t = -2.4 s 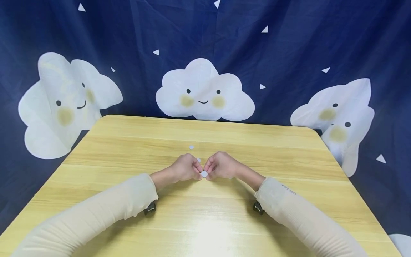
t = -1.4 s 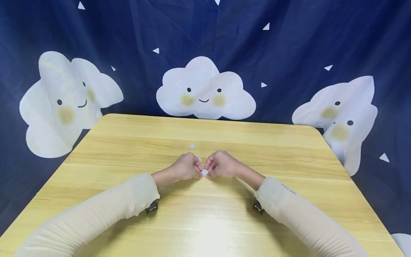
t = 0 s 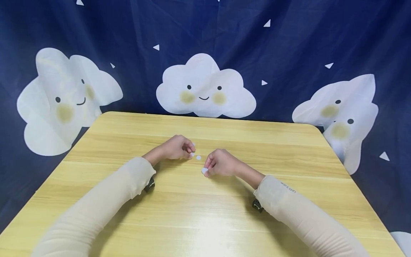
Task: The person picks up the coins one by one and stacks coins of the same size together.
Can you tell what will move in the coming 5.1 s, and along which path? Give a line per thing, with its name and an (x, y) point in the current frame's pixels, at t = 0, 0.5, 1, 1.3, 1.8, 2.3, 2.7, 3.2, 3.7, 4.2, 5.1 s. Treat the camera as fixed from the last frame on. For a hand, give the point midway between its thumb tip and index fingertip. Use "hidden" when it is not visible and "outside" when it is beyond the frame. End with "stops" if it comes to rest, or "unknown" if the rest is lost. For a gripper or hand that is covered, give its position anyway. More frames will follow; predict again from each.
small silver coin: (192, 154) (190, 158) (188, 164) (187, 168) stops
small silver coin: (198, 158) (198, 158) (198, 158) (198, 158) (198, 158) (198, 158) (199, 158) (199, 158) (197, 158) (196, 160) (189, 167)
left hand: (191, 156) (188, 160) (185, 167) (185, 169) stops
right hand: (204, 174) (205, 173) (205, 174) (205, 174) (205, 173) (204, 163) (199, 159) (198, 160) (197, 160) (197, 160) (191, 167)

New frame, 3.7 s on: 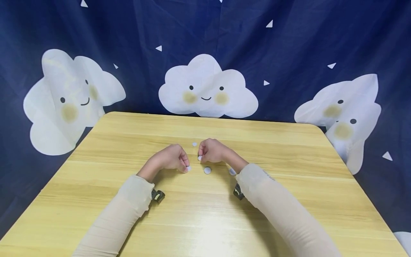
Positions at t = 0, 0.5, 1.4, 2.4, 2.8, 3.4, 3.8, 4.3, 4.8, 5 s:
small silver coin: (200, 158) (199, 159) (191, 167) (189, 168) stops
right hand: (200, 160) (199, 160) (193, 166) (191, 166) (191, 169) stops

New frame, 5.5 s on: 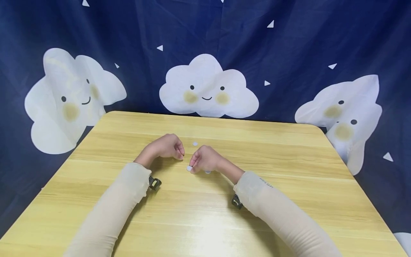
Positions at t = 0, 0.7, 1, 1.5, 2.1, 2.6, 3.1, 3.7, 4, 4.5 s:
small silver coin: (195, 143) (195, 144) (195, 143) (195, 144) (193, 144) (190, 146) (187, 155) (184, 166) (186, 168) (188, 168)
left hand: (181, 158) (191, 143) (193, 144) (192, 145) (191, 145) (187, 146) (184, 155) (179, 166) (182, 168) (184, 168)

